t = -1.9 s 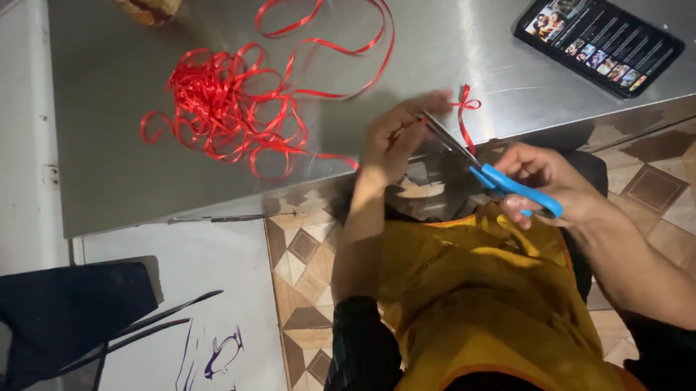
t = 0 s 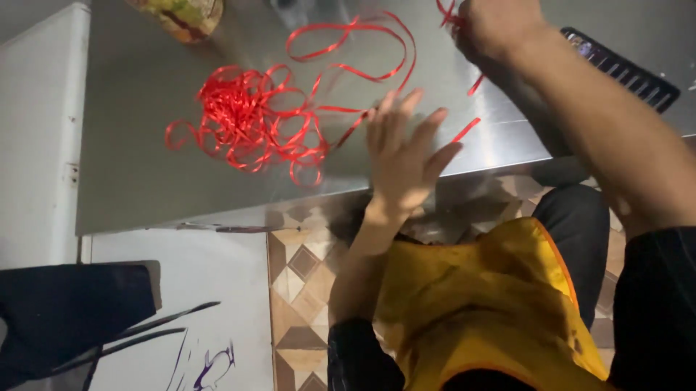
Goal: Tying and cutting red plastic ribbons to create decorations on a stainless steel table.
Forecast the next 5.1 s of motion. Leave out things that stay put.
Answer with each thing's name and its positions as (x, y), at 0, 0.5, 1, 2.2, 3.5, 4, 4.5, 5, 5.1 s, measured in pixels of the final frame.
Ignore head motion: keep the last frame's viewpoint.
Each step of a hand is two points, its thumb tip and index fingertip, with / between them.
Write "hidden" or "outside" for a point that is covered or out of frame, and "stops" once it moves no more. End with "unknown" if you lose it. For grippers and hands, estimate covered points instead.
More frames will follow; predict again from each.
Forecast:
blue-handled scissors: hidden hidden hidden hidden hidden hidden (645, 220) (512, 225) (511, 226)
small red ribbon bow: (459, 26) (481, 40) (483, 62) (480, 176) (472, 182) (464, 180) (461, 183) (465, 194) (466, 195)
left hand: (457, 140)/(440, 107) (469, 50)/(466, 28) (452, 106)/(459, 117) (477, 172)/(477, 165) (467, 188)/(471, 185) (459, 187)/(463, 188) (456, 187)/(461, 193) (459, 197)/(456, 202) (462, 198)/(458, 204)
right hand: (467, 36)/(474, 19) (499, 3)/outside (534, 17)/outside (485, 189)/(487, 177) unknown

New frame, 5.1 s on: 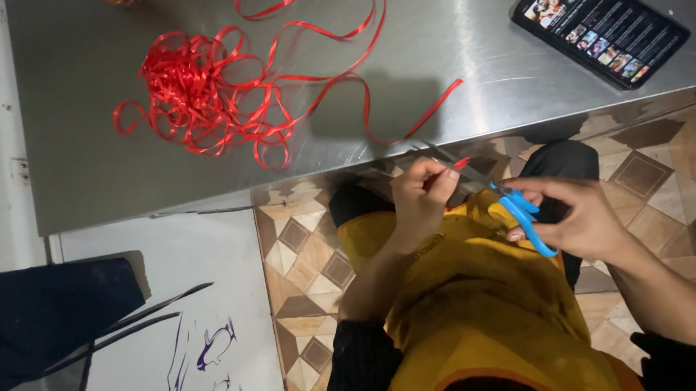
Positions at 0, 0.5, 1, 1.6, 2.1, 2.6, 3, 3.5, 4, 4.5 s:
blue-handled scissors: (507, 198) (502, 204) (502, 210) (504, 216) (508, 223) (542, 222) (667, 195) hidden hidden hidden
small red ribbon bow: (457, 167) (450, 186) (448, 196) (448, 197) (469, 218) (475, 214) (477, 229) outside outside outside
long tangled red ribbon: (209, 92) (209, 92) (209, 92) (209, 92) (209, 92) (209, 92) (209, 92) (209, 92) (218, 91) (197, 102)
left hand: (452, 171)/(449, 177) (460, 183)/(460, 187) (466, 195)/(469, 191) (467, 200)/(464, 193) (480, 198)/(487, 200) (478, 212)/(477, 203) (487, 242)/(496, 229) outside (408, 148)/(402, 129) outside
right hand: (513, 238)/(510, 186) (510, 253)/(503, 194) (508, 262)/(499, 201) (513, 261)/(503, 210) (535, 277)/(490, 233) (553, 275)/(523, 227) (617, 243)/(611, 188) unknown

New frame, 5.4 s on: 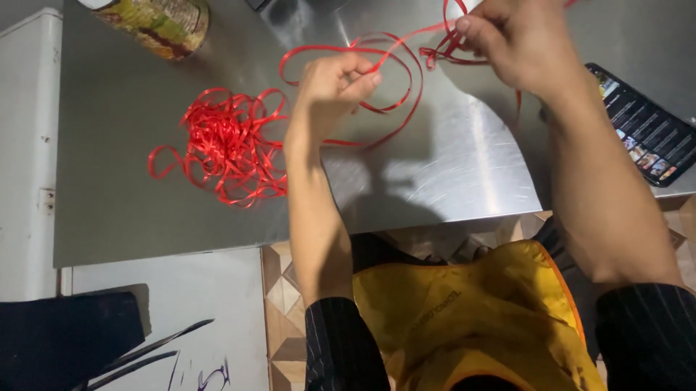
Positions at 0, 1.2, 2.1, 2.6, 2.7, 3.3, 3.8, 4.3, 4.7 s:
long tangled red ribbon: (234, 141) (230, 143) (230, 141) (233, 174) (234, 173) (231, 168) (235, 158) (234, 151) (230, 152)
left hand: (377, 79)/(371, 78) (411, 73)/(421, 73) (409, 101)/(411, 102) (442, 209)/(439, 196) (462, 210)/(456, 196) (462, 178)/(460, 165) (460, 128)/(461, 125) (453, 128)/(460, 124) (449, 120)/(451, 122)

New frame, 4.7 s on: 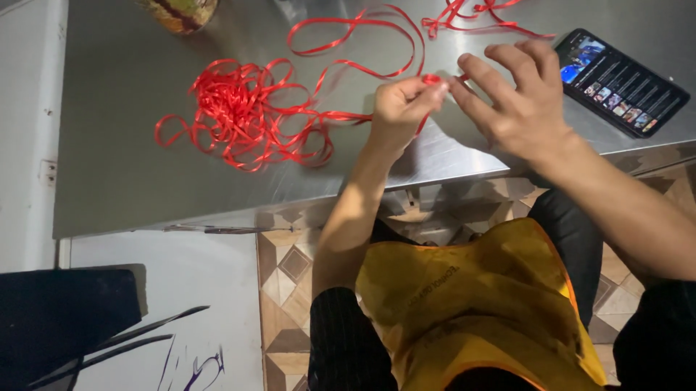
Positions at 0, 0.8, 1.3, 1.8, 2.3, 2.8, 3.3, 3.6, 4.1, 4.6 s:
left hand: (446, 94)/(448, 98) (455, 101)/(454, 91) (439, 85)/(436, 68) (435, 82)/(432, 69) (451, 93)/(447, 82) (444, 89)/(444, 78) (444, 97)/(448, 88) (449, 101)/(448, 88) (447, 102)/(448, 91) (433, 90)/(436, 81)
right hand: (466, 97)/(456, 79) (466, 75)/(464, 67) (464, 82)/(456, 79) (450, 105)/(448, 97) (465, 82)/(466, 78) (473, 89)/(466, 75) (467, 91)/(461, 81) (461, 95)/(459, 83) (465, 109)/(463, 97) (468, 106)/(483, 93)

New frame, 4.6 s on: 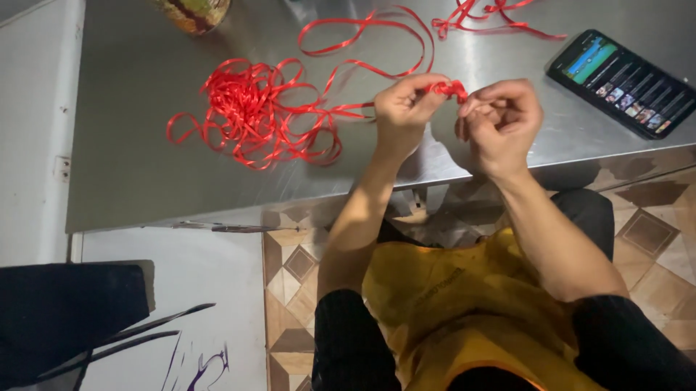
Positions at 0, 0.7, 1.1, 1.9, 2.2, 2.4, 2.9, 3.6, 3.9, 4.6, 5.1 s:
left hand: (440, 91)/(443, 82) (445, 92)/(448, 83) (456, 101)/(456, 88) (441, 85)/(444, 77) (443, 84)/(445, 57) (440, 73)/(444, 30) (413, 40)/(419, 47) (420, 62)/(427, 26) (416, 55)/(426, 24) (416, 55)/(415, 67) (407, 47)/(410, 68)
right hand: (476, 107)/(491, 94) (488, 96)/(486, 88) (464, 96)/(466, 91) (449, 105)/(464, 72) (460, 91)/(455, 91) (457, 77)/(447, 77) (419, 69)/(429, 81) (437, 61)/(433, 72) (439, 64)/(437, 78) (440, 76)/(438, 88) (444, 74)/(439, 84)

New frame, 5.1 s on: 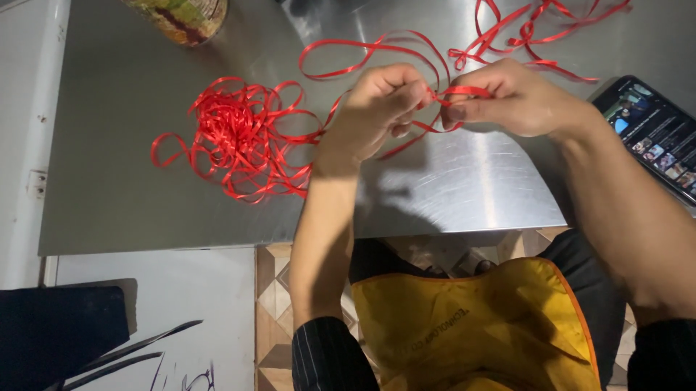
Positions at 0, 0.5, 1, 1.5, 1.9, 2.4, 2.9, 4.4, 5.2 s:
left hand: (418, 86)/(420, 104) (415, 90)/(421, 101) (422, 91)/(426, 97) (421, 86)/(422, 94) (429, 88)/(428, 105) (428, 95)/(431, 98) (434, 91)/(425, 104) (428, 96)/(435, 106) (428, 98)/(428, 103)
right hand: (458, 112)/(450, 120) (453, 104)/(449, 90) (478, 66)/(483, 70) (457, 102)/(456, 91) (478, 89)/(476, 84) (483, 80)/(487, 78) (472, 96)/(483, 90) (484, 92)/(497, 88) (477, 93)/(490, 79)

